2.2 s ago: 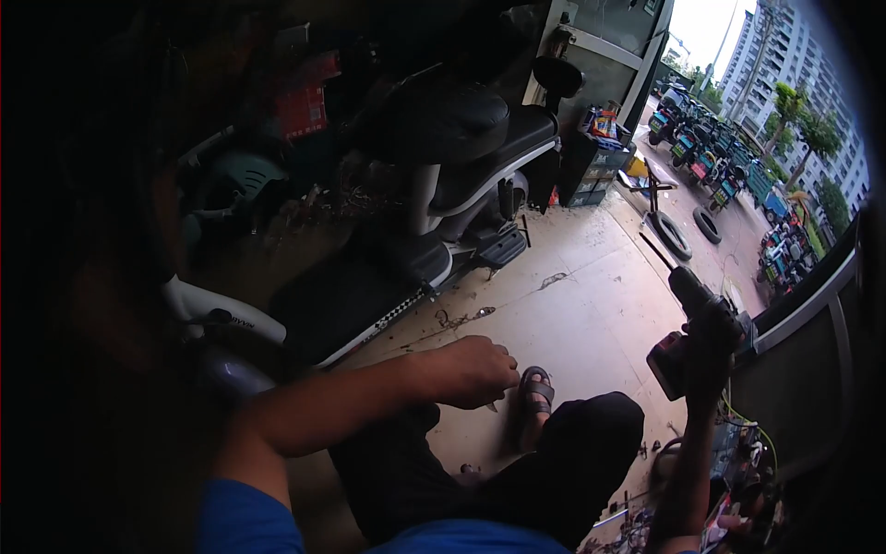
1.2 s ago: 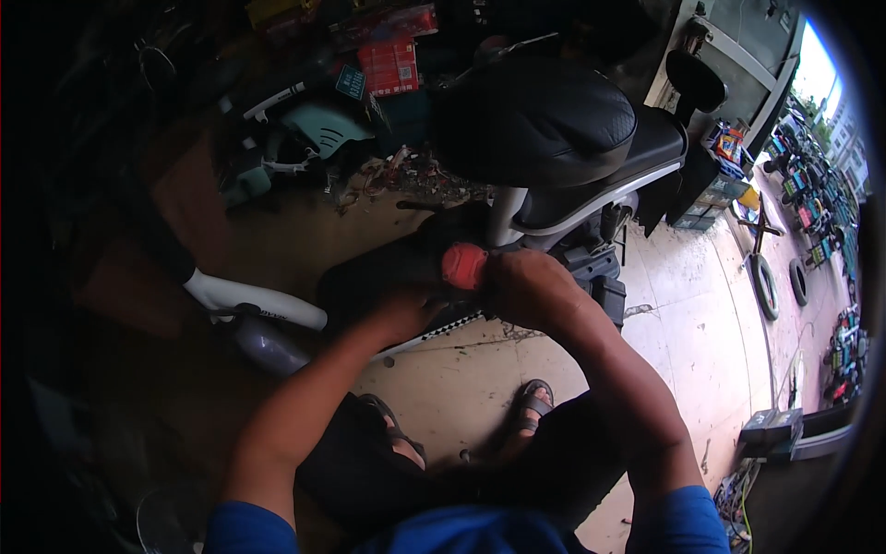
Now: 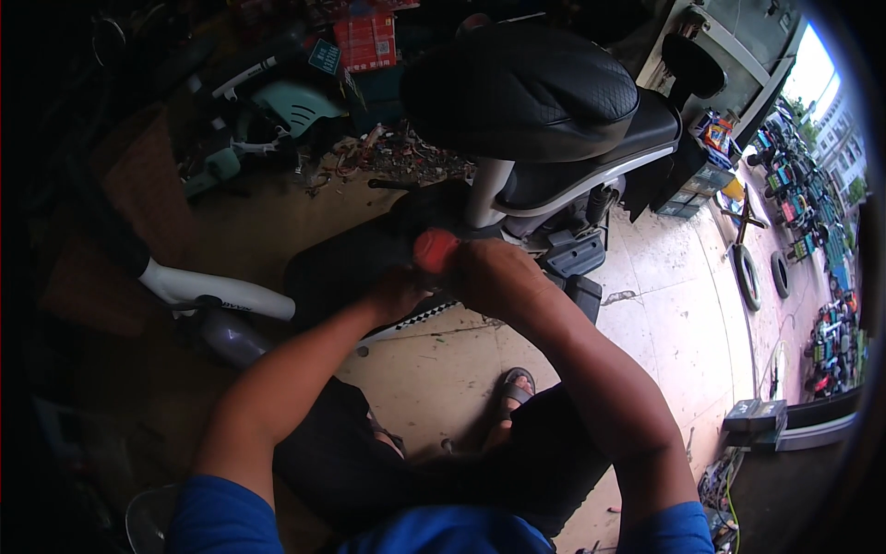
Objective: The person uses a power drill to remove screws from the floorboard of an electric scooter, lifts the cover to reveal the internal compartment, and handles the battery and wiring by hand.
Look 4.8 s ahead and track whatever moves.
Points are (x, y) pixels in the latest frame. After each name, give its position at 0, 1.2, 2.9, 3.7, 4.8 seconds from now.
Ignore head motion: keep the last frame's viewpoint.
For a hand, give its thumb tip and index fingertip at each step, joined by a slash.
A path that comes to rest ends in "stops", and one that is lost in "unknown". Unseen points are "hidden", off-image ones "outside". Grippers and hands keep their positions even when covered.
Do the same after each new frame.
red and black cordless drill: (473, 263) (464, 257) (463, 245) (469, 251) (493, 256)
left hand: (433, 292)/(437, 276) (437, 294)/(444, 274) (462, 265)/(447, 259) (422, 281)/(427, 267) (415, 287)/(423, 273)
right hand: (460, 280)/(463, 277) (447, 278)/(451, 276) (452, 278)/(443, 253) (440, 280)/(449, 266) (467, 281)/(477, 269)

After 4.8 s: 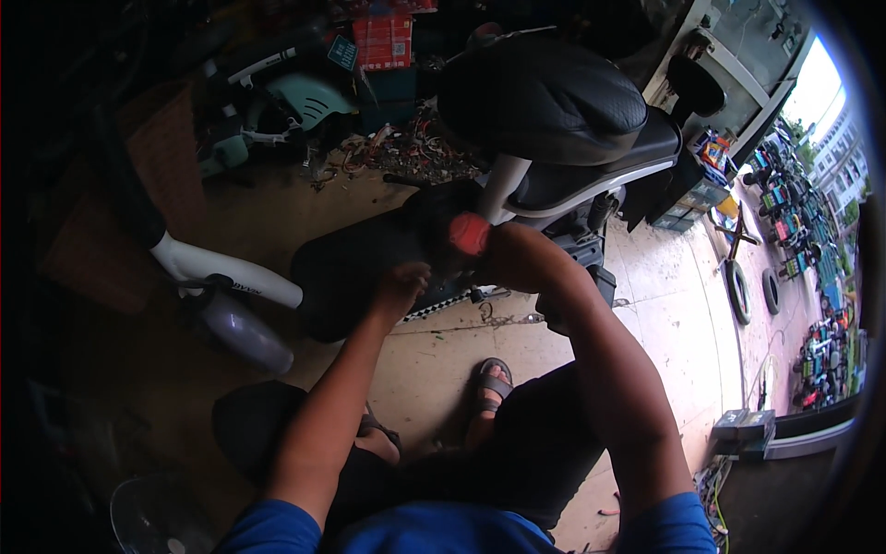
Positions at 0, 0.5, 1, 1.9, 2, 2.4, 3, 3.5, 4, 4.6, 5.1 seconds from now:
red and black cordless drill: (501, 252) (526, 234) (528, 224) (523, 224) (524, 211) (514, 206) (518, 204) (520, 205) (520, 221) (429, 209) (429, 210)
left hand: (419, 282)/(427, 269) (435, 260)/(441, 241) (447, 260)/(452, 231) (451, 261)/(453, 235) (451, 255)/(451, 231) (416, 204)/(403, 185) (403, 217)/(394, 207) (391, 228)/(387, 215) (384, 226)/(383, 212) (385, 228)/(390, 212) (388, 231)/(394, 217)
right hand: (476, 275)/(484, 264) (506, 239)/(514, 227) (505, 227)/(519, 227) (506, 226)/(513, 223) (502, 212)/(504, 208) (487, 198)/(488, 194) (489, 197)/(492, 196) (494, 198)/(496, 197) (492, 227)/(510, 229) (414, 209)/(421, 201) (412, 210)/(422, 206)

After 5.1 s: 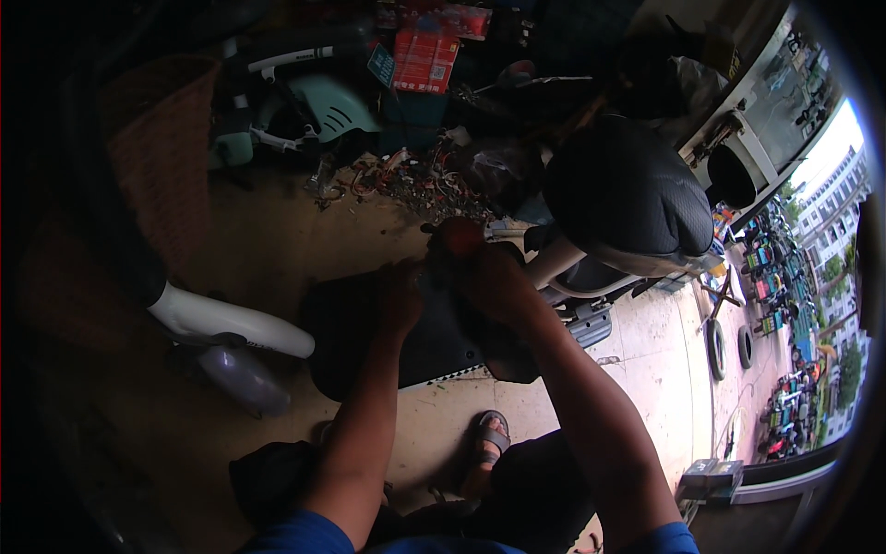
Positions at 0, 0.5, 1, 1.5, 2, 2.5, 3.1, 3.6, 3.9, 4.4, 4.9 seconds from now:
red and black cordless drill: (473, 274) (470, 266) (452, 253) (458, 250) (461, 250) (464, 251) (491, 292) (388, 380) (377, 376) (375, 353) (359, 373)
left hand: (411, 279)/(418, 264) (410, 280)/(416, 264) (412, 278)/(418, 260) (414, 276)/(419, 257) (413, 274)/(419, 256) (389, 275)/(394, 254) (310, 368)/(311, 364) (318, 370)/(319, 369) (321, 363)/(325, 359) stops
right hand: (457, 273)/(465, 268) (450, 265)/(458, 254) (436, 243)/(441, 228) (434, 238)/(438, 219) (437, 241)/(440, 217) (430, 243)/(431, 220) (457, 284)/(466, 271) (355, 402)/(364, 379) (352, 393)/(365, 380) (357, 366)/(354, 356) (349, 386)/(350, 372)

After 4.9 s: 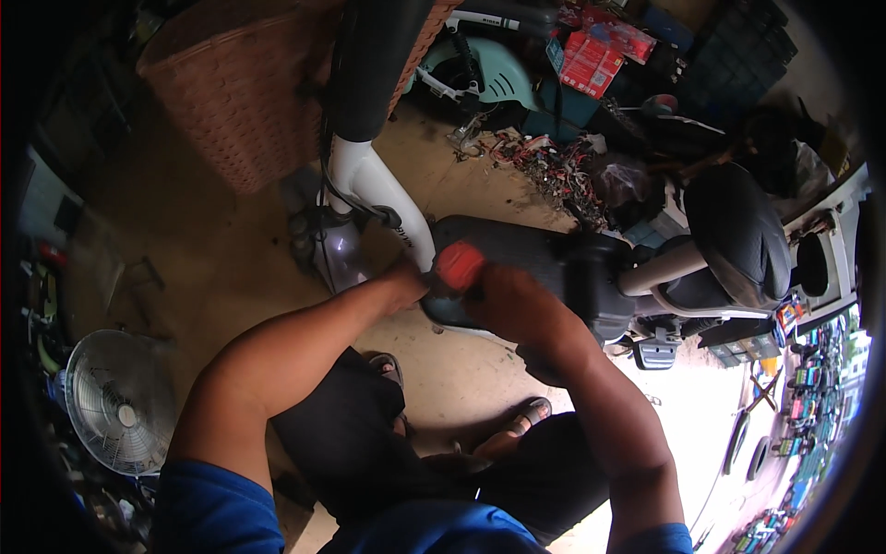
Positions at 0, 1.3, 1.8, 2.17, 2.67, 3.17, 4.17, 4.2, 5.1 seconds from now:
red and black cordless drill: (485, 294) (499, 291) (482, 278) (477, 280) (501, 297) (505, 301) (504, 315) (504, 315) (518, 317)
left hand: (437, 281)/(435, 284) (439, 287)/(437, 279) (440, 272)/(435, 278) (450, 266)/(439, 277) (445, 291)/(435, 281) (443, 289)/(430, 276) (442, 272)/(430, 267) (442, 273)/(429, 268) (432, 277)/(430, 273)
right hand: (472, 300)/(474, 291) (479, 304)/(484, 290) (465, 289)/(474, 275) (460, 288)/(471, 280) (480, 307)/(491, 293) (479, 308)/(501, 301) (477, 316)/(496, 305) (478, 316)/(495, 305) (495, 316)/(505, 319)

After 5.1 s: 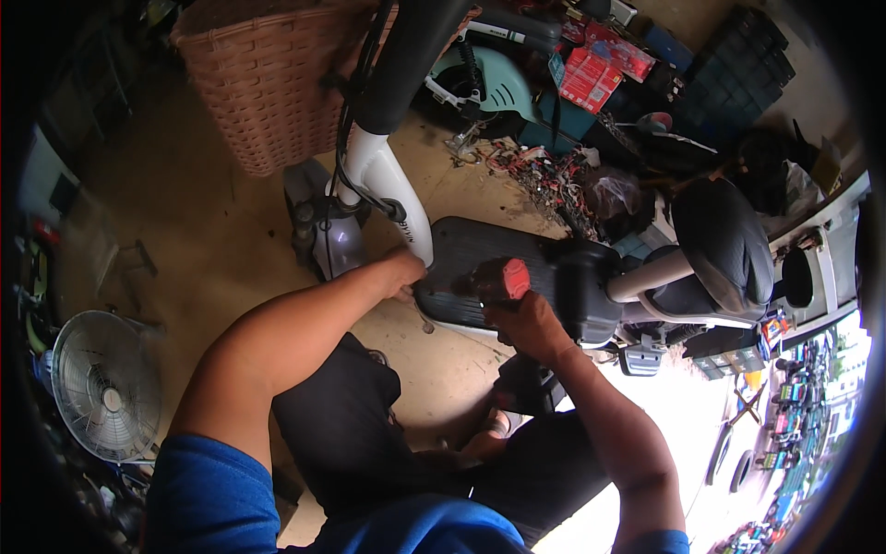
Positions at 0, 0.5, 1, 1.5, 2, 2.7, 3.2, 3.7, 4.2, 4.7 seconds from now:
red and black cordless drill: (512, 316) (516, 321) (511, 316) (502, 318) (494, 290) (473, 281) (469, 280) (469, 277) (467, 273) (478, 287)
left hand: (428, 276)/(426, 272) (424, 278)/(424, 271) (422, 281)/(425, 275) (427, 282)/(425, 277) (426, 283)/(421, 275) (444, 265)/(429, 269) (447, 262)/(433, 270) (453, 260)/(438, 267) (445, 256)/(435, 266) (437, 270)/(431, 269)
right hand: (490, 314)/(499, 317) (499, 300)/(497, 310) (485, 313)/(498, 308) (477, 317)/(496, 313) (473, 288)/(486, 285) (448, 284)/(459, 278) (449, 277)/(455, 273) (447, 278)/(456, 272) (445, 279)/(454, 273) (452, 285)/(463, 278)

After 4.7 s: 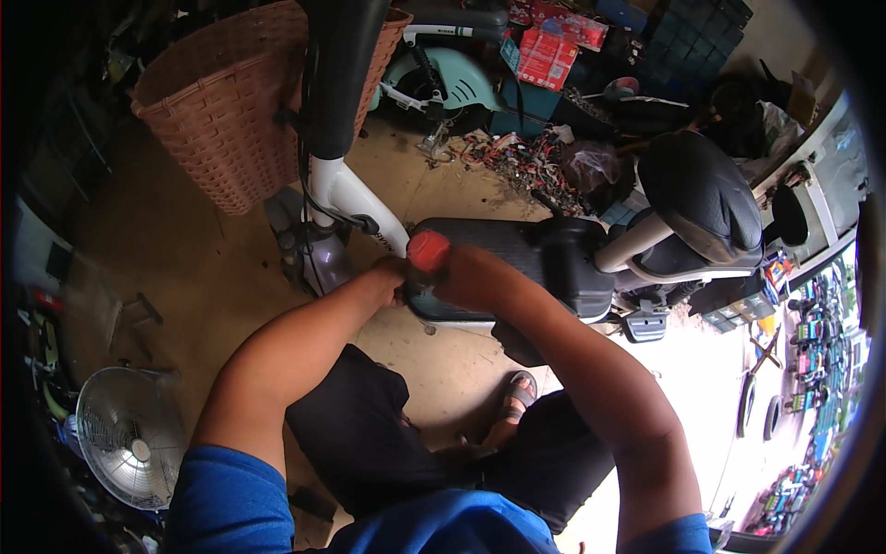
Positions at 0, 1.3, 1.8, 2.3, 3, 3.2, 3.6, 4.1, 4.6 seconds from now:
red and black cordless drill: (460, 283) (561, 273) (479, 251) (472, 241) (481, 218) (464, 215) (446, 214) stops
left hand: (424, 272)/(417, 273) (409, 301)/(412, 296) (412, 296)/(409, 292) stops
right hand: (434, 285)/(444, 277) (537, 264)/(535, 261) (459, 250)/(473, 248) (454, 240)/(463, 234) (463, 222)/(470, 226) (450, 221)/(458, 220) (429, 217)/(439, 213) stops

